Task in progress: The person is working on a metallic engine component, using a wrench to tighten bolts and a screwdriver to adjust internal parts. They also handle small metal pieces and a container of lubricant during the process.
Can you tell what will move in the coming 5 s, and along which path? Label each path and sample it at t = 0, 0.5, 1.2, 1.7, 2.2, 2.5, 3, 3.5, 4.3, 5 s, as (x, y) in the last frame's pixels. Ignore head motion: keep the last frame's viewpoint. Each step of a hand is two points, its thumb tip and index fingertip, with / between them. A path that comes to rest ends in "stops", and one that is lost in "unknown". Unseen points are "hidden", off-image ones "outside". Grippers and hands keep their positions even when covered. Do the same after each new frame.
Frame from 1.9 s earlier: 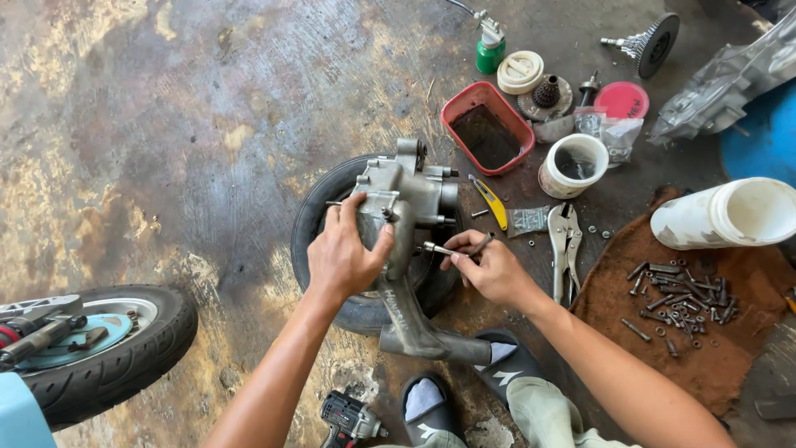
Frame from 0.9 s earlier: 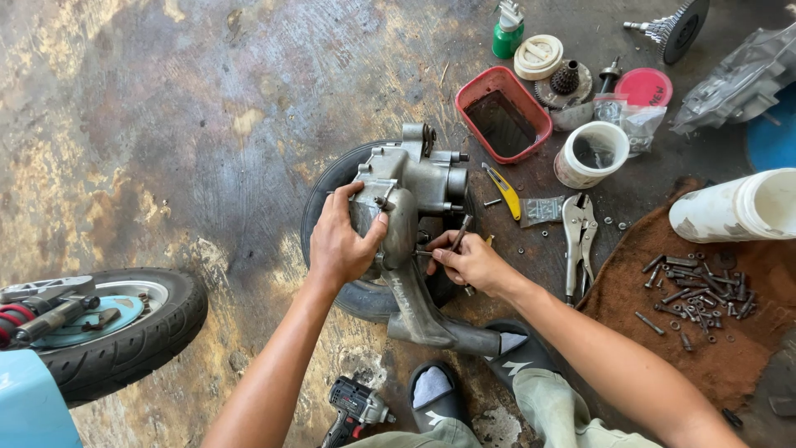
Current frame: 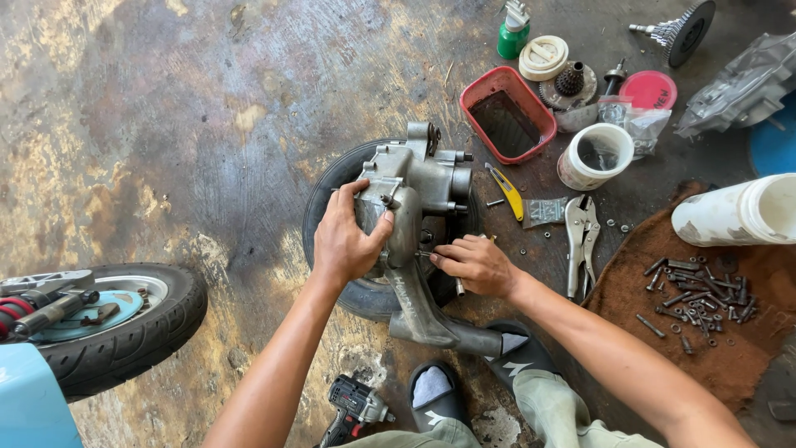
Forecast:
right hand: (442, 264)/(432, 261) (449, 252)/(443, 252) (449, 249)/(443, 256) (447, 248)/(435, 256) (444, 263)/(443, 267) (453, 261)/(440, 256) (460, 259)/(450, 242) (459, 257)/(462, 246) (464, 269)/(454, 254) (455, 257)/(447, 250)

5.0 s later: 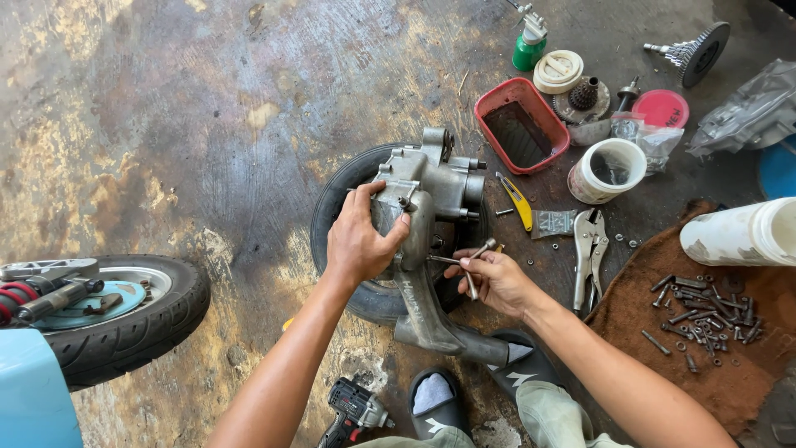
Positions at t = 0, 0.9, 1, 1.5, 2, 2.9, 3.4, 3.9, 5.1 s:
Y-shaped socket wrench: (466, 263) (466, 269) (466, 269) (466, 270) (464, 274) (499, 286) stops
right hand: (465, 262)/(457, 255) (464, 269)/(454, 261) (465, 267)/(454, 260) (459, 273)/(451, 277) (449, 263)/(439, 262) (495, 278)/(506, 262) (426, 262)/(424, 261) stops

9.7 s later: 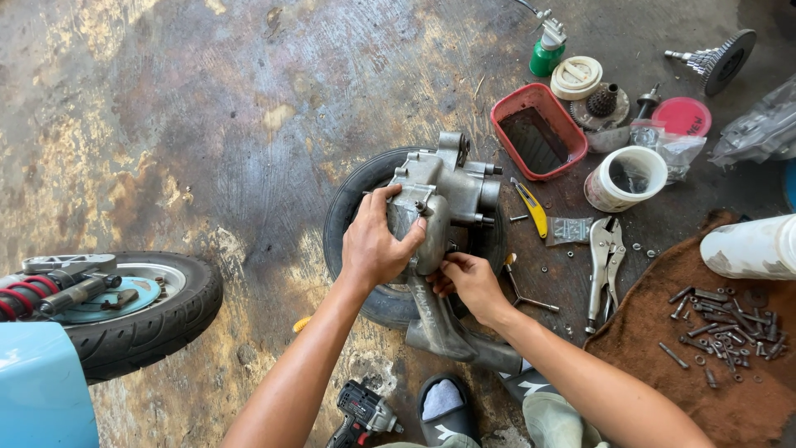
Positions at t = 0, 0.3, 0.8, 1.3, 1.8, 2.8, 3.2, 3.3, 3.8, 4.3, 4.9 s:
right hand: (443, 263)/(435, 269) (444, 261)/(433, 269) (444, 265)/(435, 268) (443, 264)/(435, 265) (442, 264)/(436, 259) (442, 259)/(440, 261) (441, 262)/(440, 260) (440, 263)/(441, 260) (442, 264)/(444, 255) (442, 264)/(442, 260) (444, 263)/(442, 262)

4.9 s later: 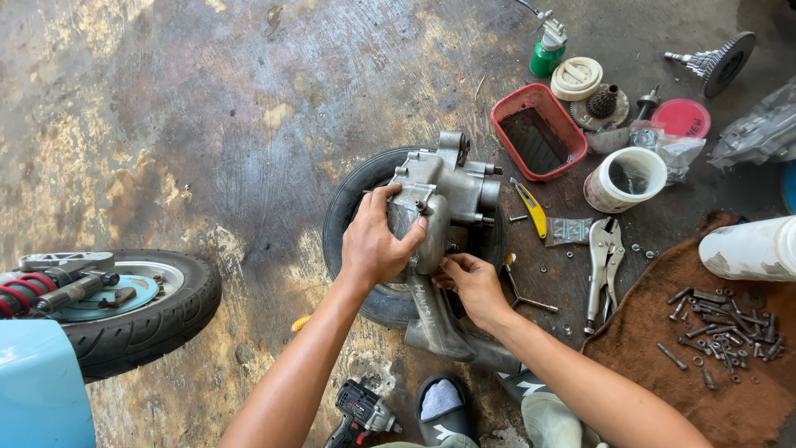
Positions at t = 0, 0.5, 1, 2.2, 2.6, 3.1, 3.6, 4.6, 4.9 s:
dark used bolt: hidden hidden (448, 265) (491, 274) (490, 271) (491, 280) (486, 272) (565, 274) (631, 277)
left hand: (422, 224)/(399, 187) (423, 224)/(399, 188) (424, 224)/(400, 187) (428, 226)/(405, 189) (428, 226)/(404, 190) (429, 226)/(405, 190) (430, 226)/(406, 189) (455, 228)/(426, 191) (455, 228)/(437, 192)
right hand: (443, 263)/(441, 262) (443, 266)/(444, 257) (454, 269)/(455, 256) (492, 288)/(499, 275) (496, 286)/(500, 275) (495, 289)/(502, 282) (494, 281)/(497, 274) (565, 278)/(567, 268) (623, 280)/(629, 273)

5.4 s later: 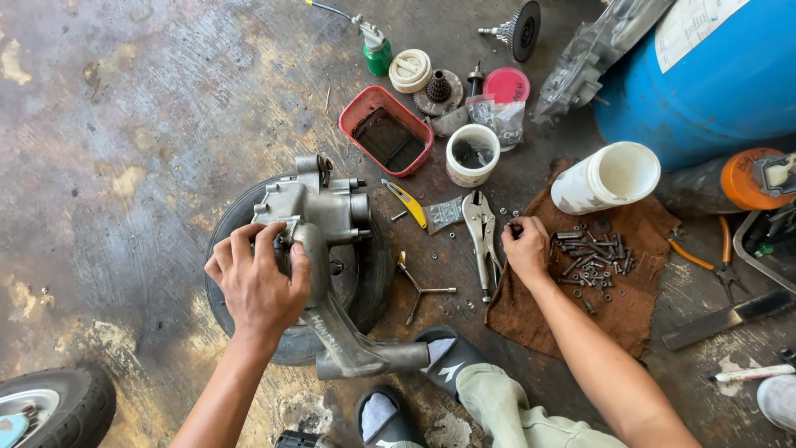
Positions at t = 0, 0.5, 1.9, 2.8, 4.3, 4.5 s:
shiny silver bolt: (399, 215) (399, 215) hidden (500, 223) (491, 233) (489, 230)
left hand: (298, 247)/(282, 225) (301, 245)/(281, 222) (392, 302)/(389, 284) (441, 231)/(431, 200) (446, 225)/(443, 222) (444, 232)/(442, 228)
right hand: (507, 229)/(513, 224) (443, 255)/(441, 250) (406, 220)/(404, 219) (490, 235)/(493, 221) (484, 241)/(482, 232) (483, 239)/(482, 230)

